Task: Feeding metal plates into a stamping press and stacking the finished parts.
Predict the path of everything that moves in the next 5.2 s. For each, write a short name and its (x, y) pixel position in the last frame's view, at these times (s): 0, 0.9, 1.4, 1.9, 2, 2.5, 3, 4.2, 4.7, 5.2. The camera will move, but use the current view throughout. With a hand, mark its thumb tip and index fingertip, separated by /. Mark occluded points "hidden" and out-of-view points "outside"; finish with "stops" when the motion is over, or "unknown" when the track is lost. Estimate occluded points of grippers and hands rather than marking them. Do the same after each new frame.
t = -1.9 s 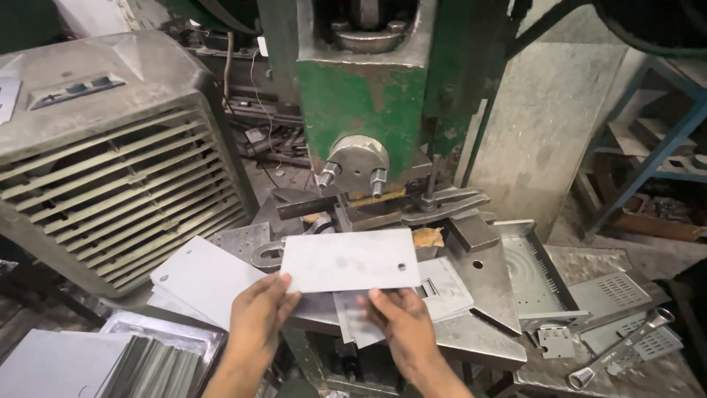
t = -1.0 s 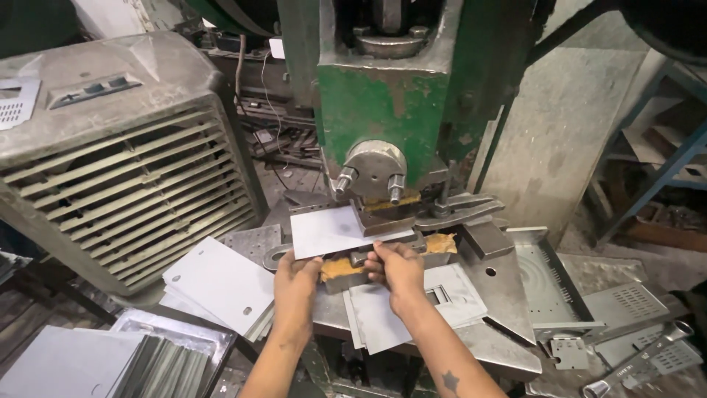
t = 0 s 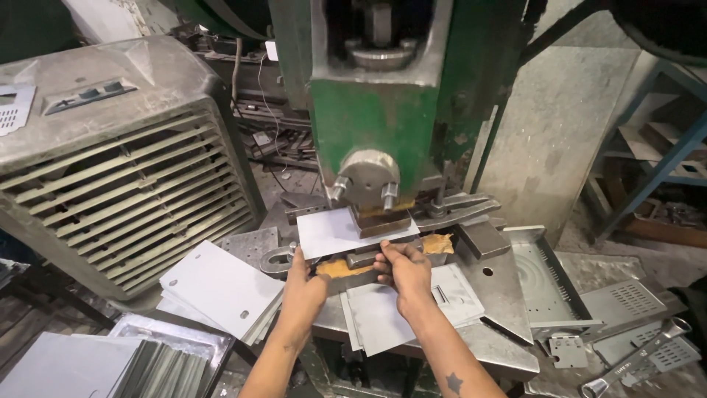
grey metal plate: (356, 229) (392, 272) (415, 304) (412, 304) (412, 304) (412, 304) (412, 304) (412, 304) hidden hidden
grey metal plate: (221, 289) (221, 289) (233, 291) (315, 296) (335, 279) (357, 252) (349, 227) (357, 226) (421, 308) (411, 308)
left hand: (324, 275)/(301, 247) (308, 297)/(298, 292) (271, 333)/(266, 300) (290, 313)/(256, 284) (280, 299)/(254, 285) (298, 256)/(308, 255) (317, 262)/(302, 249) (308, 247)/(315, 249) (231, 323)/(211, 319) (231, 299)/(231, 320)
right hand: (385, 242)/(385, 249) (409, 291)/(404, 291) (400, 328)/(393, 345) (383, 311)/(375, 306) (402, 289)/(393, 289) (404, 269)/(396, 270) (377, 244)/(377, 251) (380, 242)/(377, 243) (430, 323)/(434, 314) (450, 339)/(444, 357)

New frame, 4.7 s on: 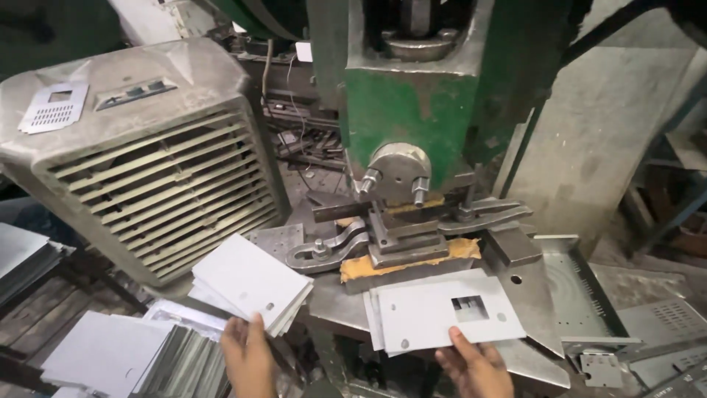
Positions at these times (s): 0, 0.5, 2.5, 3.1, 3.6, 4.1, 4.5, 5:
grey metal plate: (252, 282) (249, 282) (223, 296) (374, 249) (377, 233) stops
left hand: (258, 317)/(239, 312) (259, 293)/(257, 314) (148, 316)/(154, 318) (312, 273)/(319, 271) (337, 268)/(325, 256) (351, 275)/(321, 256) (353, 277)/(323, 254) (341, 260)/(326, 253)
right hand: (455, 331)/(459, 323) (475, 349)/(468, 368) (427, 381)/(423, 391) (406, 268)/(402, 269) (408, 251)/(404, 254) (409, 246)/(408, 253) stops

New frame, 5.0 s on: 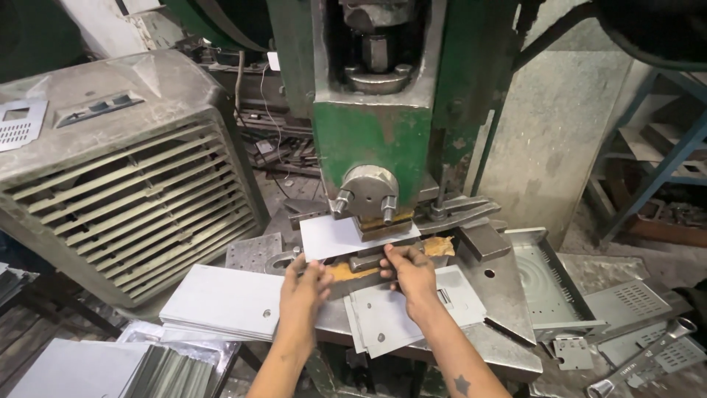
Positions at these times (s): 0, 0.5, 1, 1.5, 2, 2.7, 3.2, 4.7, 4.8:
grey metal plate: (358, 234) (376, 264) (421, 310) (417, 308) (417, 308) (417, 308) (417, 308) hidden hidden
grey metal plate: (223, 300) (223, 300) (227, 306) (240, 293) (356, 241) (355, 237) (356, 237) (414, 305) (417, 305)
left hand: (319, 265)/(304, 260) (321, 301)/(326, 301) (199, 311)/(157, 326) (162, 319)/(169, 323) (302, 265)/(307, 264) (326, 278)/(304, 257) (320, 265)/(311, 254) (162, 338)/(172, 344) (153, 343)/(167, 350)
right hand: (389, 246)/(388, 257) (396, 273)/(392, 275) (443, 316)/(444, 345) (405, 326)/(403, 350) (383, 254)/(381, 258) (381, 248)/(382, 257) (380, 247)/(382, 256) (408, 326)/(405, 347) (406, 326)/(402, 347)

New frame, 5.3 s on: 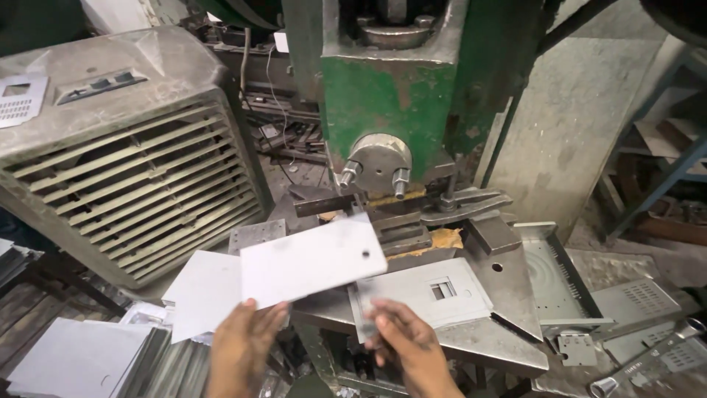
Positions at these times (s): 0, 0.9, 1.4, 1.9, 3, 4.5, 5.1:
grey metal plate: (313, 261) (363, 225) (366, 224) (368, 225) (423, 298) stops
grey metal plate: (215, 304) (215, 304) (215, 304) (215, 304) (240, 292) (366, 225) (367, 225)
left hand: (249, 298)/(261, 295) (316, 250)/(327, 254) (336, 265)/(313, 241) (333, 270)/(309, 243) (175, 319)/(176, 331) (334, 265)/(309, 243) (333, 266)/(310, 243)
right hand: (379, 321)/(370, 312) (394, 240)/(391, 242) (394, 238)/(393, 244) (395, 239)/(394, 245) (442, 316)/(441, 330) (388, 238)/(386, 245) (389, 238)/(388, 246)

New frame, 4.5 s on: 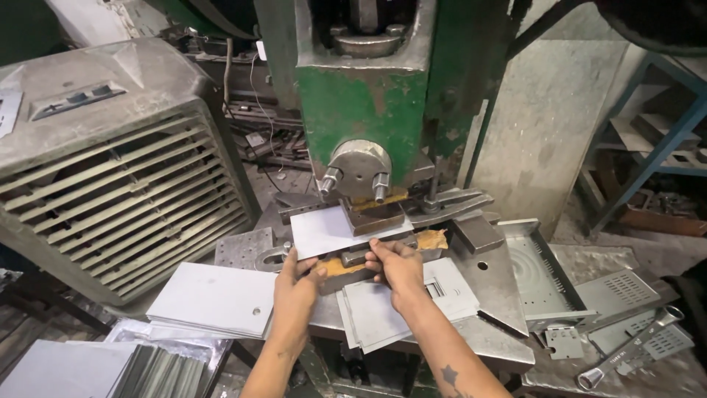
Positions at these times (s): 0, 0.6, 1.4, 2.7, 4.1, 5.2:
grey metal plate: (350, 229) (352, 229) (397, 282) (413, 301) (413, 301) hidden
grey metal plate: (213, 298) (213, 298) (218, 292) (352, 233) (353, 228) (407, 295)
grey metal plate: hidden hidden hidden (213, 297) (213, 297) (226, 313)
left hand: (322, 270)/(296, 249) (321, 271)/(297, 249) (226, 265)/(206, 257) (292, 261)/(301, 259) (301, 251)/(305, 249) (163, 341)/(144, 353)
right hand: (374, 241)/(373, 248) (375, 241)/(375, 249) (416, 302)/(415, 298) (380, 248)/(376, 251) (378, 240)/(376, 246) (407, 318)/(402, 339)

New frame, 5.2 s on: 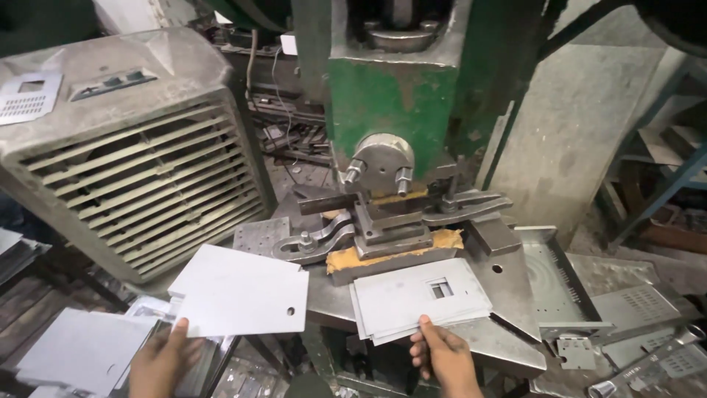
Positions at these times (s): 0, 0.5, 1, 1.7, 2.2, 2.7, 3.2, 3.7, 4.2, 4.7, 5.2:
grey metal plate: (243, 303) (368, 262) (371, 224) (369, 224) (373, 223) (430, 296) stops
grey metal plate: (232, 263) (232, 263) (232, 263) (232, 263) (232, 263) (247, 283) (232, 300) (279, 280) (373, 264) (369, 226) (375, 226)
left hand: (183, 327)/(164, 336) (301, 283)/(311, 284) (336, 259)/(322, 242) (338, 268)/(315, 242) (322, 245)/(320, 245) (239, 256)/(231, 250) (199, 313)/(158, 305) (212, 282)/(220, 279) (294, 272)/(303, 272) (317, 259)/(319, 252) (333, 267)/(314, 248)
right hand: (422, 320)/(415, 341) (401, 294)/(396, 291) (401, 239)/(400, 243) (399, 236)/(399, 244) (402, 243)/(399, 250) (447, 305)/(444, 305) (430, 309)/(426, 330) (386, 331)/(380, 326) (384, 304)/(385, 289) (394, 241)/(396, 250) (396, 239)/(397, 250)

